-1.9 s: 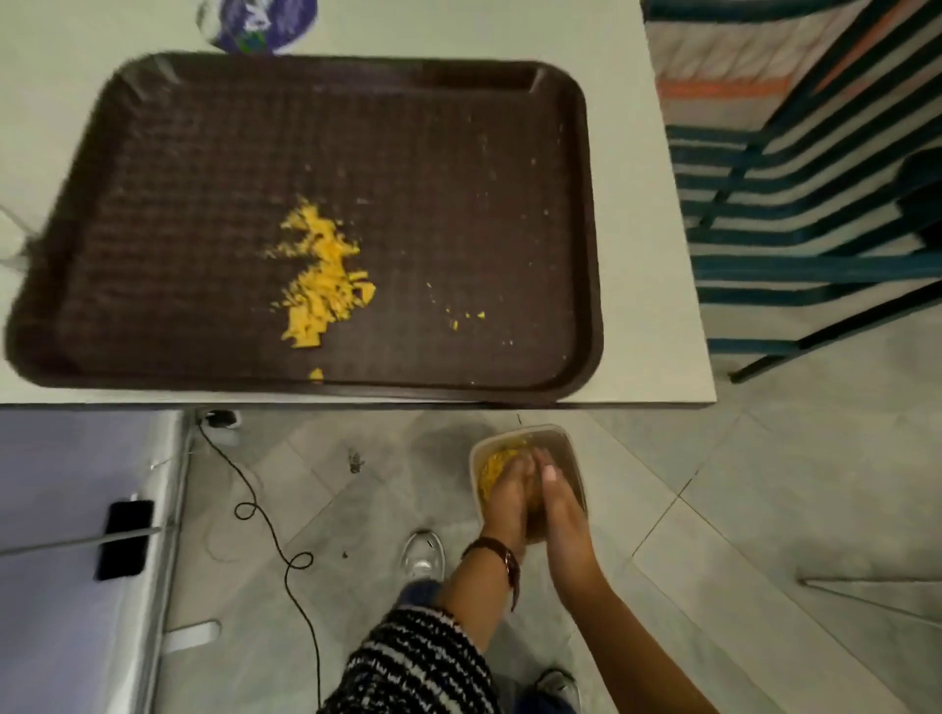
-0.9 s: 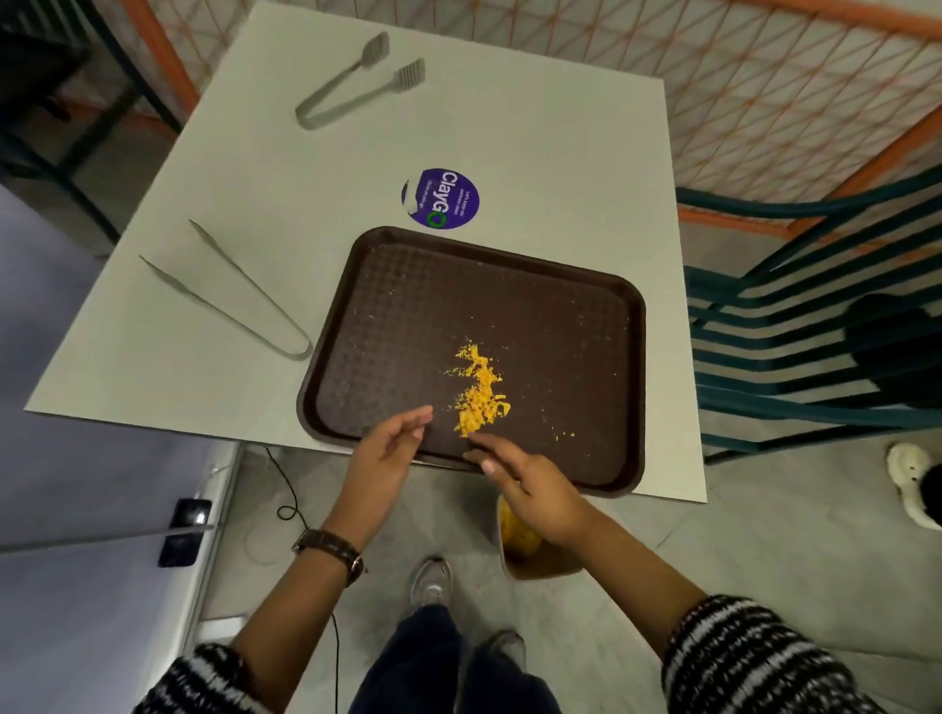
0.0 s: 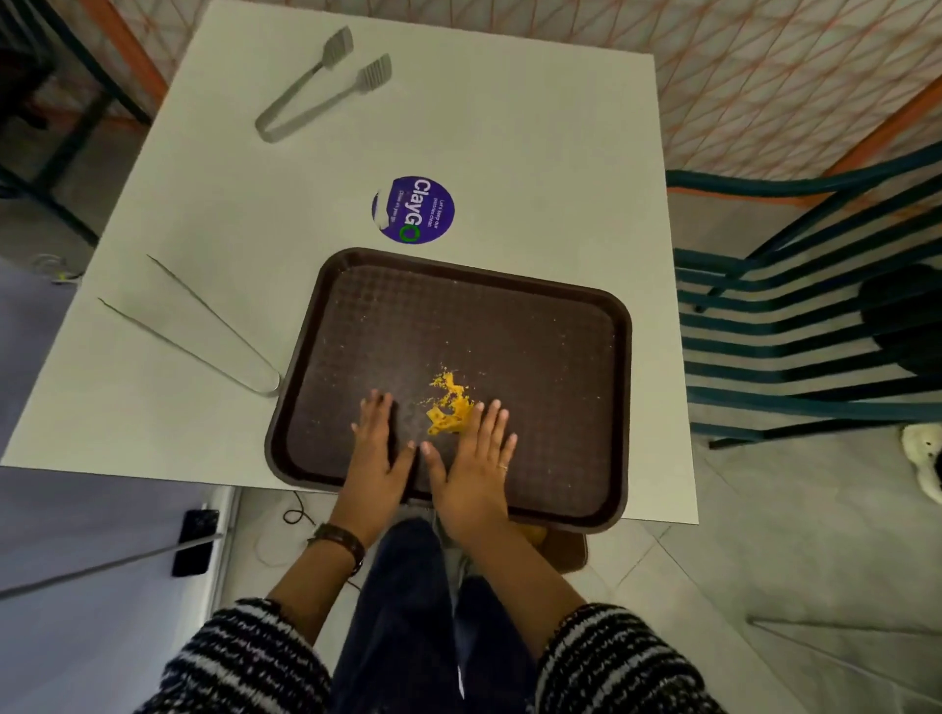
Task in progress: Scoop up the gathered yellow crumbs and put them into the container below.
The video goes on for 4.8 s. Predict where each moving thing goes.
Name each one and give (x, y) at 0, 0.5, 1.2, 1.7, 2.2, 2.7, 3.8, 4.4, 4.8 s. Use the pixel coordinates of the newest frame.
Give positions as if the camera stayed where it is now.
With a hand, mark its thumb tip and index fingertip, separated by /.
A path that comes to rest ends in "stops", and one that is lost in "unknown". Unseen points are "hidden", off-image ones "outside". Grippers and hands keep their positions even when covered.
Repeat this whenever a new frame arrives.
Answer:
brown plastic tray: (456, 386) (457, 383) (446, 386) (437, 377) (439, 375) (439, 375) (451, 385) stops
pile of yellow crumbs: (449, 405) (436, 415) (436, 415) (420, 430) (408, 425) (433, 421) (433, 446) (466, 484) (466, 478)
left hand: (412, 436)/(388, 388) (407, 396)/(396, 351) (397, 397)/(381, 353) (396, 396)/(379, 353) (391, 398)/(379, 353) (444, 438)/(408, 391) (385, 445)/(361, 393) (374, 453)/(360, 394) (375, 452)/(358, 394)
right hand: (434, 442)/(488, 403) (523, 354)/(553, 328) (524, 333)/(547, 310) (406, 406)/(401, 375) (411, 423)/(403, 391) (431, 430)/(452, 397) (408, 411)/(393, 388) (429, 428)/(412, 409) (465, 427)/(447, 425)

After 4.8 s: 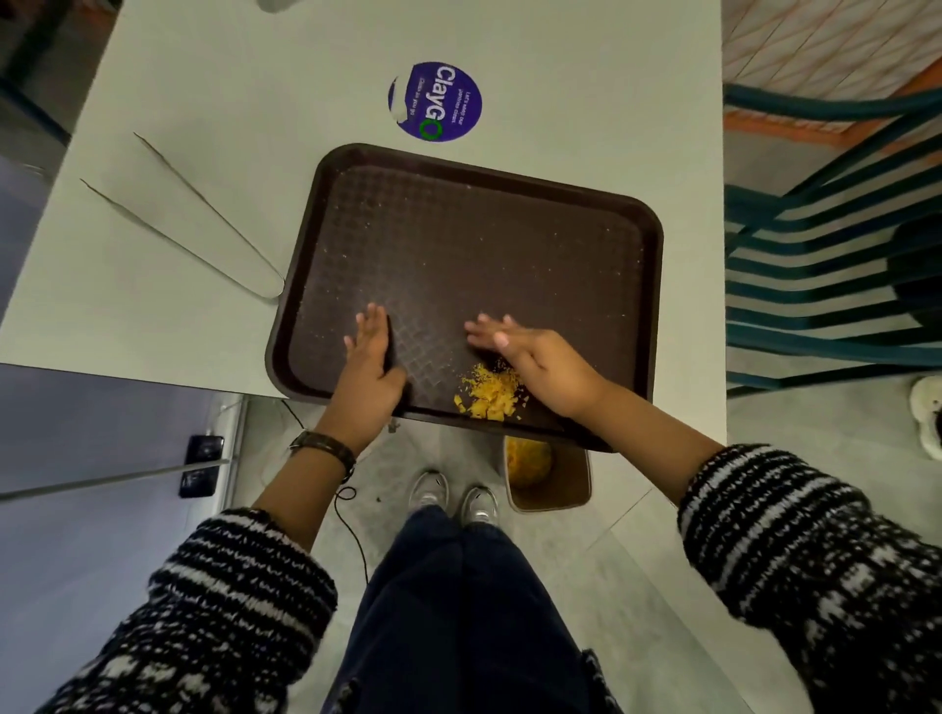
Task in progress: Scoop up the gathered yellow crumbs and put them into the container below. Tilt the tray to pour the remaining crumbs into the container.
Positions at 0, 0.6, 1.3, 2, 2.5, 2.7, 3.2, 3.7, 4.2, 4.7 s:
brown plastic tray: (471, 294) (481, 293) (481, 293) (495, 380) (574, 686) outside (526, 663) (540, 564) (550, 558) (563, 549)
pile of yellow crumbs: (492, 393) (500, 396) (492, 394) (535, 447) (650, 570) (619, 631) (574, 582) (566, 491) (565, 493) hidden
left hand: (395, 363)/(376, 300) (486, 277)/(506, 260) (443, 259)/(471, 195) (403, 235)/(386, 233) (390, 694)/(385, 686) outside (429, 682)/(421, 681) (466, 547)/(460, 538) (491, 528)/(487, 500) (502, 512)/(496, 488)
right hand: (494, 338)/(471, 339) (511, 326)/(501, 299) (517, 334)/(507, 324) (511, 541)/(508, 580) outside/(657, 698) outside (634, 699)/(618, 665) (622, 609)/(608, 583) (630, 597)/(615, 582) (627, 598)/(615, 599)

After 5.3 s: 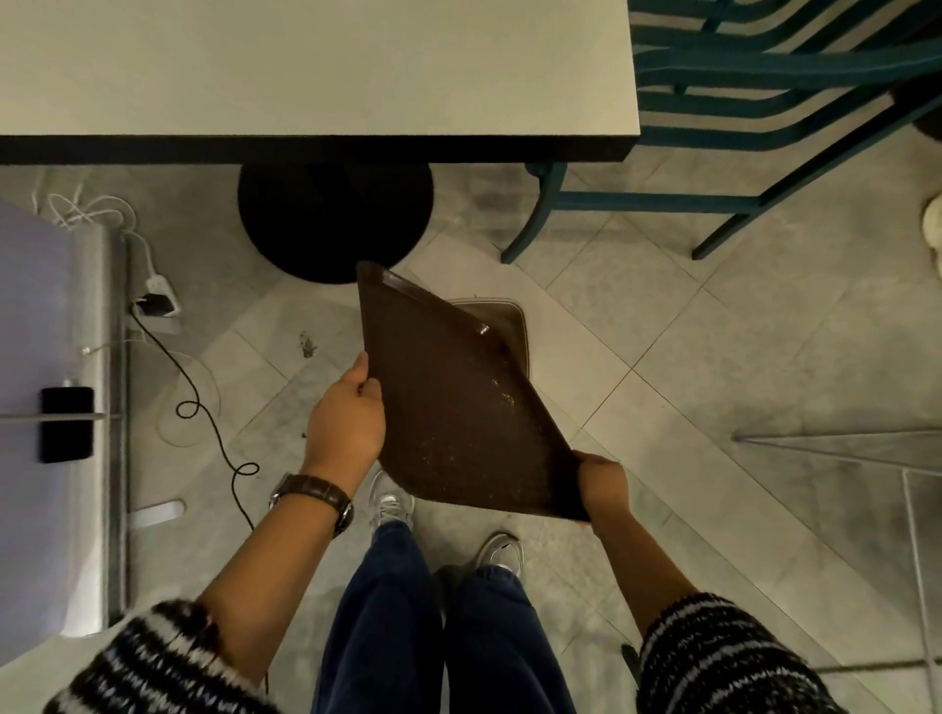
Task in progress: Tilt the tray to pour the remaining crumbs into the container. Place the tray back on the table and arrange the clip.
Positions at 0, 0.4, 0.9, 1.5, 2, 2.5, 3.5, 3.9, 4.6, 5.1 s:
brown plastic tray: (453, 406) (461, 421) (454, 435) outside outside outside outside outside outside outside
left hand: (366, 374)/(361, 347) (377, 385)/(374, 360) (337, 404)/(341, 377) outside unknown
right hand: (575, 470)/(560, 469) (573, 478)/(568, 488) (596, 484)/(583, 484) (860, 708)/outside (895, 465)/(700, 425) (65, 165)/(183, 162) outside outside outside outside

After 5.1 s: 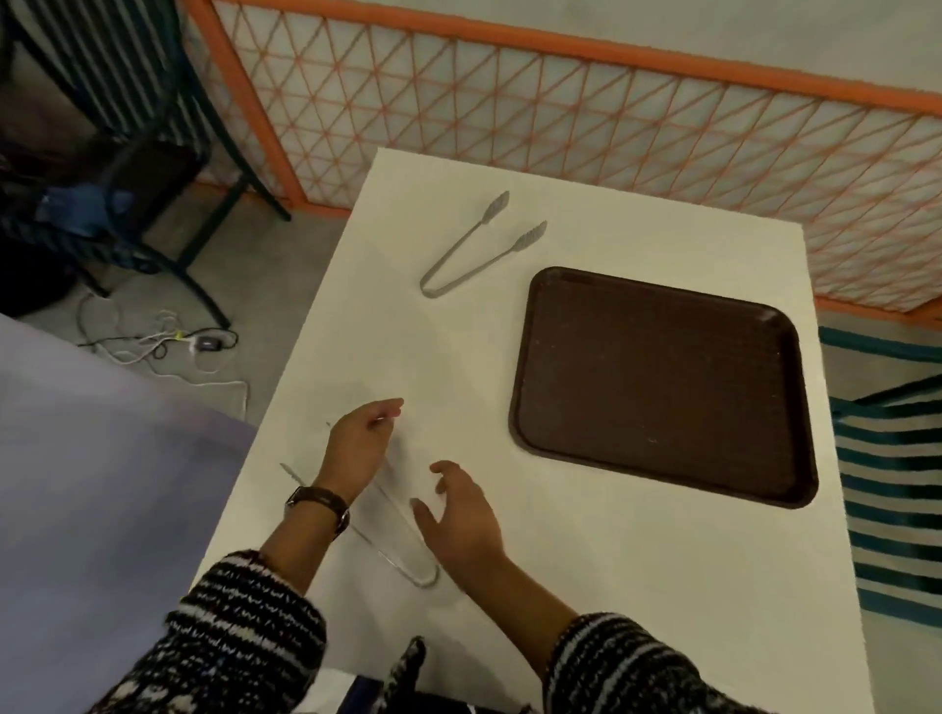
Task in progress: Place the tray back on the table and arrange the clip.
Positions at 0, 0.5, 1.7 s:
slim metal tongs: (375, 518) (361, 474) (693, 388)
metal tongs with wide slotted tips: (477, 250) (477, 250) (500, 287)
left hand: (387, 422)/(401, 404) (331, 407)/(346, 388) (499, 335)/(467, 303)
right hand: (413, 500)/(432, 465) (377, 521)/(398, 457) (670, 416)/(722, 400)

